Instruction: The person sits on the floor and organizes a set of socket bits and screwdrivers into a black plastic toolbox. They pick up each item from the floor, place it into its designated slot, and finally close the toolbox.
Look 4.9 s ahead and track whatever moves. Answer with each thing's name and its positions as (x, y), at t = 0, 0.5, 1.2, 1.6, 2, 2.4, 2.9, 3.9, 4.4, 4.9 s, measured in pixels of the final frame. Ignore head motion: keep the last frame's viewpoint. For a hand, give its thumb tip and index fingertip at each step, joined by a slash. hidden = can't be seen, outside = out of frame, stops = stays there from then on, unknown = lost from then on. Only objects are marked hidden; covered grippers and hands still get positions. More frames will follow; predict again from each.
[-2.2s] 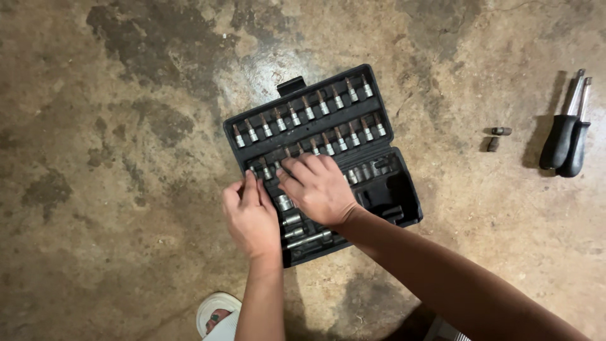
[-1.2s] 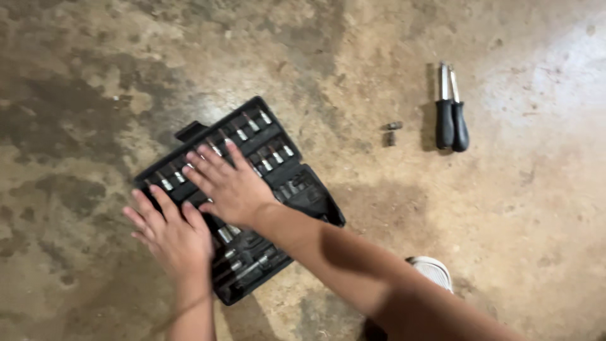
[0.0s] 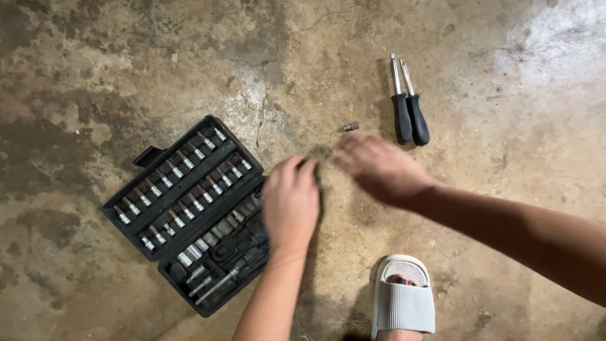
small metal socket: (351, 127) (330, 139) (294, 159) (257, 194) (233, 222) (265, 197) (257, 203) hidden hidden hidden
small metal socket: (322, 152) (300, 161) (266, 175) (234, 205) (206, 243) (186, 251) (224, 226) hidden hidden hidden
black-handled screwdriver: (400, 100) (400, 100) (400, 100) (400, 100) (400, 100) (400, 100) (400, 100) (398, 101) (380, 112) (374, 108)
left hand: (312, 180)/(311, 160) (359, 144)/(343, 130) (259, 182)/(259, 163) (230, 215)/(225, 198) (215, 248)/(201, 240) (220, 242)/(201, 235) (255, 225)/(237, 214) (357, 148)/(359, 130) (351, 127)/(364, 96) (314, 111)/(313, 103)
right hand: (353, 172)/(334, 158) (363, 138)/(351, 121) (309, 161)/(289, 150) (267, 196)/(254, 185) (237, 232)/(231, 212) (270, 203)/(261, 190) (266, 209)/(252, 195) (398, 137)/(411, 116) (397, 143)/(395, 119) (413, 113)/(406, 100)

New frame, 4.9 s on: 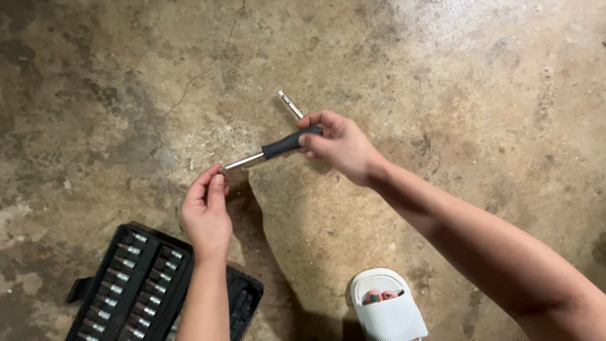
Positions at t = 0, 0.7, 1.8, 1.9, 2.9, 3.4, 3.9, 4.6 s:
black-handled screwdriver: (274, 150) (204, 223) (189, 334) (190, 333) hidden hidden hidden hidden
black-handled screwdriver: (305, 123) (305, 123) (305, 123) (305, 123) (315, 129) (296, 141) (270, 188) (207, 276)
left hand: (218, 177)/(216, 167) (172, 255)/(174, 246) (204, 339)/(198, 339) (204, 338)/(198, 338) (227, 248)/(220, 243) (251, 175)/(235, 153) (222, 217)/(216, 200) (172, 321)/(182, 309)
right hand: (306, 144)/(299, 130) (237, 177)/(245, 182) (238, 283)/(216, 291) (240, 282)/(218, 290) (324, 164)/(320, 124) (331, 151)/(321, 147) (308, 154)/(309, 178) (222, 257)/(218, 237)

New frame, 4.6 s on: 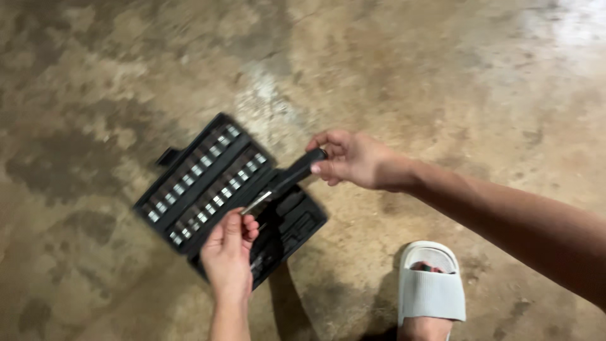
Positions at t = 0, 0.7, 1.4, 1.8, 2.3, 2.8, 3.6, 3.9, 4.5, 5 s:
black-handled screwdriver: (282, 186) (274, 231) (278, 230) (266, 213) (246, 186) stops
left hand: (232, 217)/(241, 212) (255, 257)/(248, 253) (264, 250)/(258, 250) (249, 234)/(244, 232) (188, 224)/(166, 216) (221, 235)/(184, 224) (183, 166)/(152, 152) (228, 147)/(202, 127) (240, 194)/(216, 174) (228, 193)/(216, 184)
right hand: (312, 168)/(306, 153) (309, 224)/(295, 203) (318, 216)/(297, 211) (300, 194)/(279, 185) (272, 160)/(255, 125) (261, 240)/(241, 192) (177, 172)/(159, 137) (219, 139)/(209, 99) (259, 184)/(243, 142) (234, 185)/(220, 175)

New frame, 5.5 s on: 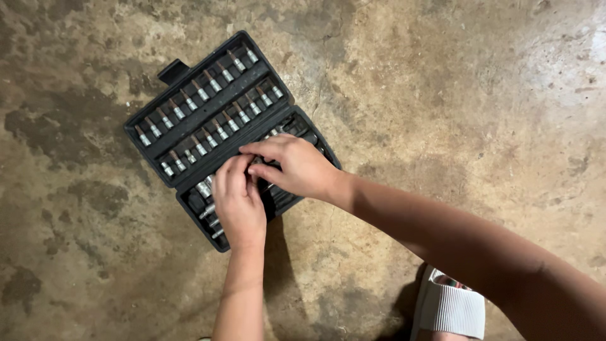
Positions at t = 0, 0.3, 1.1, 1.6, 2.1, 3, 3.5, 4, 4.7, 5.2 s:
black plastic toolbox: (234, 142) (234, 142) (234, 142) (234, 142) (234, 142) (234, 142) (225, 143) (223, 143) (253, 181) (258, 175)
left hand: (251, 173)/(245, 156) (245, 176)/(240, 162) (238, 181)/(228, 171) (213, 178)/(176, 160) (230, 169)/(188, 145) (188, 195)/(155, 184) (98, 207)/(145, 157) (93, 216)/(142, 160) (208, 206)/(171, 182) (237, 173)/(218, 153)
right hand: (254, 173)/(245, 152) (260, 177)/(249, 157) (251, 171)/(239, 153) (251, 157)/(241, 104) (242, 164)/(233, 110) (259, 150)/(257, 91) (293, 57)/(273, 57) (299, 42)/(270, 54) (285, 159)/(259, 120) (293, 215)/(253, 181)

